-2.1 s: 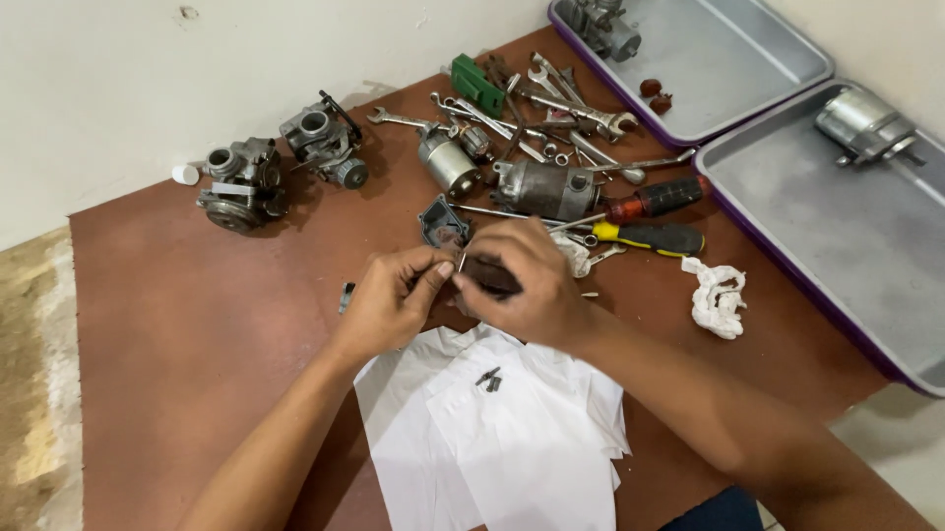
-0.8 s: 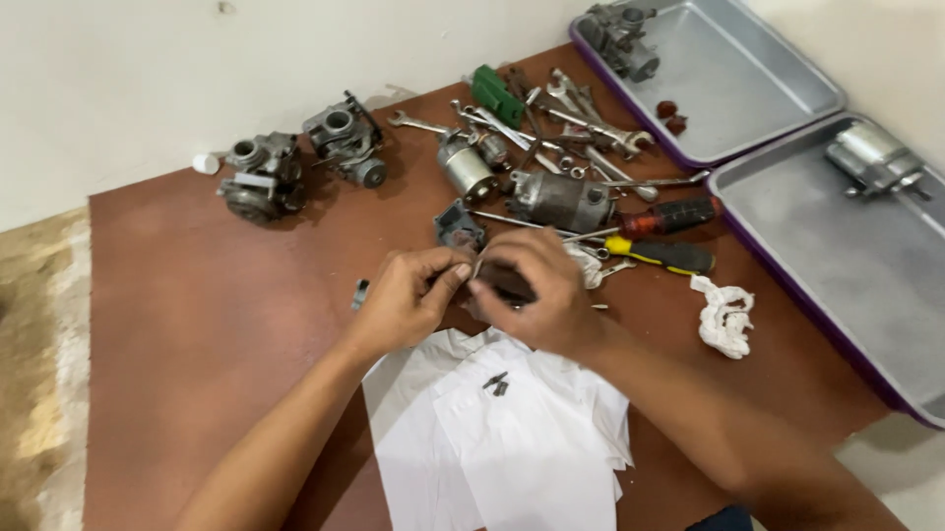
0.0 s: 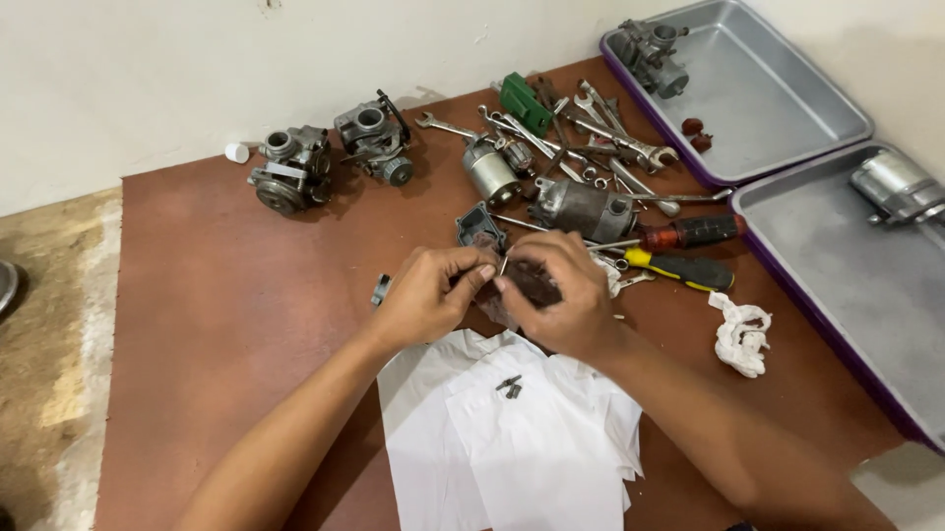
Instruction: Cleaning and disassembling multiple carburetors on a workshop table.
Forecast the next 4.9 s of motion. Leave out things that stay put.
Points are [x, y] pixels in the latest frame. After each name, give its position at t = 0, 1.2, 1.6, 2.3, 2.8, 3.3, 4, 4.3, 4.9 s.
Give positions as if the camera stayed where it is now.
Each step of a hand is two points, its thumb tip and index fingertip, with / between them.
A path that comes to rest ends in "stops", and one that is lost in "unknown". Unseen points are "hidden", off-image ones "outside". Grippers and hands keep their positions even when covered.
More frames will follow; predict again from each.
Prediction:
left hand: [490, 271]/[494, 273] [492, 272]/[494, 276] [492, 270]/[497, 269] [492, 272]/[498, 275] [493, 273]/[500, 275] [493, 273]/[497, 278] [492, 271]/[494, 278] [493, 268]/[497, 273] [481, 236]/[490, 246]

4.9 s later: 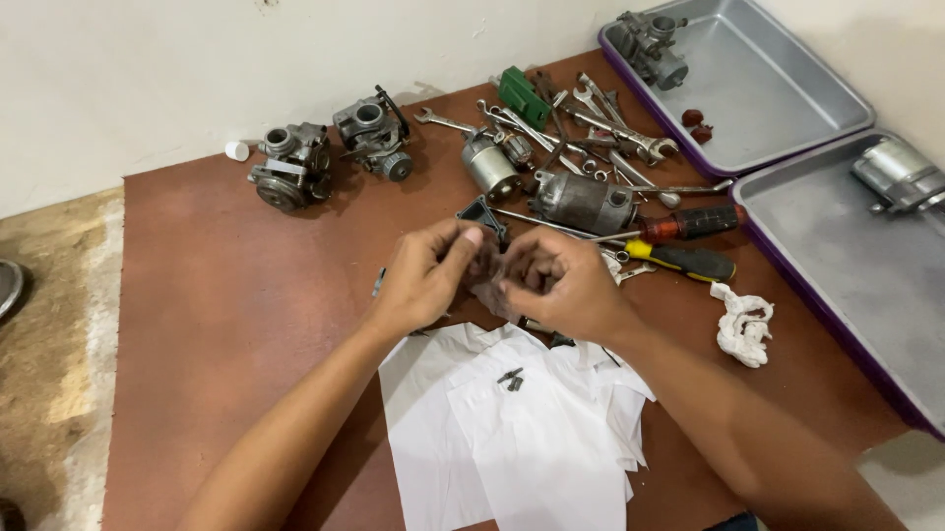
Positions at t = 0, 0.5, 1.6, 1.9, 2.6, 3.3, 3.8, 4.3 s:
brown sandpaper strip: [534, 276] hidden [496, 354] [454, 377] stops
open gray carburetor body: [380, 283] [380, 283] [380, 283] [380, 283] [436, 287] [447, 282] [458, 290] [467, 294]
left hand: [478, 233]/[488, 243] [454, 217]/[469, 218] [447, 210]/[465, 213] [439, 205]/[462, 211] [453, 306]/[435, 290] [446, 248]/[465, 246] [455, 260]/[475, 256] [464, 264]/[482, 258]
right hand: [502, 290]/[505, 264] [493, 373]/[496, 361] [499, 323]/[499, 313] [486, 336]/[483, 327] [493, 308]/[496, 301] [507, 274]/[504, 266] [498, 273]/[496, 265] [494, 278]/[492, 270]

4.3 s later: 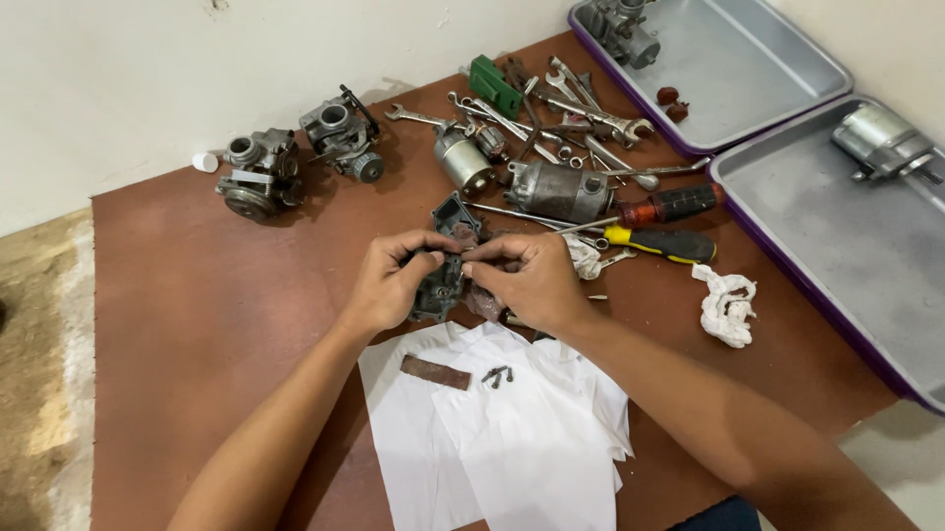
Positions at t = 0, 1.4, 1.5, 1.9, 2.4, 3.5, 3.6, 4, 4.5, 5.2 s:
right hand: [467, 270]/[465, 262] [455, 301]/[456, 254] [455, 301]/[456, 253] [471, 269]/[461, 254] [480, 267]/[466, 255] [475, 270]/[470, 262] [476, 271]/[473, 259] [481, 281]/[469, 268] [492, 287]/[476, 276] [490, 278]/[486, 263]

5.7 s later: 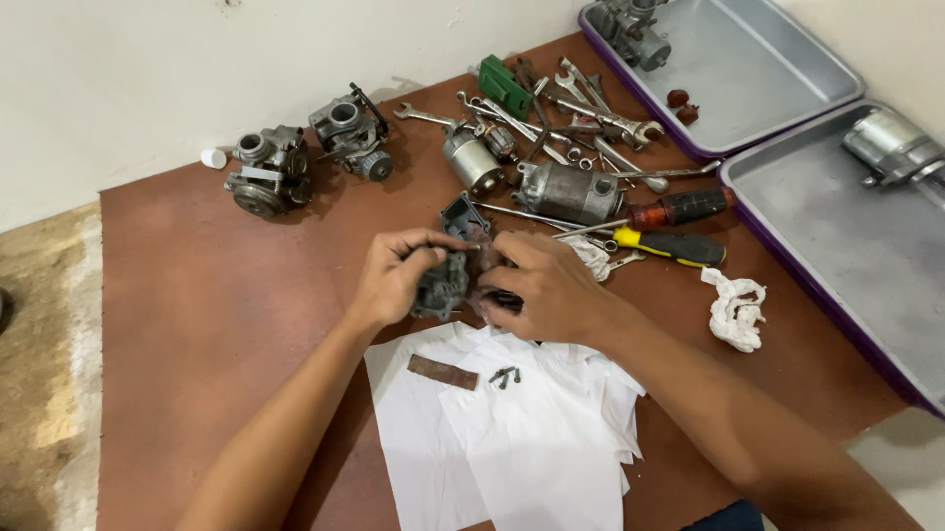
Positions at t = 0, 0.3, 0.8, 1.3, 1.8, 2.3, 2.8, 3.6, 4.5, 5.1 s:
small metal pin: hidden [445, 309] [464, 280] [483, 252] [486, 250] [495, 255] [482, 249] [467, 262] [468, 260] [475, 270]
open gray carburetor body: [442, 283] [420, 271] [422, 272] [431, 277] [437, 282] [438, 281] [439, 282] [445, 286] stops
left hand: [438, 255]/[464, 249] [412, 236]/[439, 230] [414, 239]/[442, 232] [425, 244]/[451, 238] [431, 252]/[456, 243] [431, 252]/[458, 244] [433, 252]/[459, 245] [443, 254]/[465, 247] [443, 254]/[467, 247] [448, 260]/[471, 253]
right hand: [485, 307]/[488, 287] [463, 326]/[463, 318] [461, 325]/[468, 313] [492, 243]/[485, 233] [490, 256]/[486, 236] [501, 265]/[514, 234] [494, 252]/[488, 240] [473, 269]/[473, 264] [475, 266]/[474, 264] [482, 260]/[477, 266]

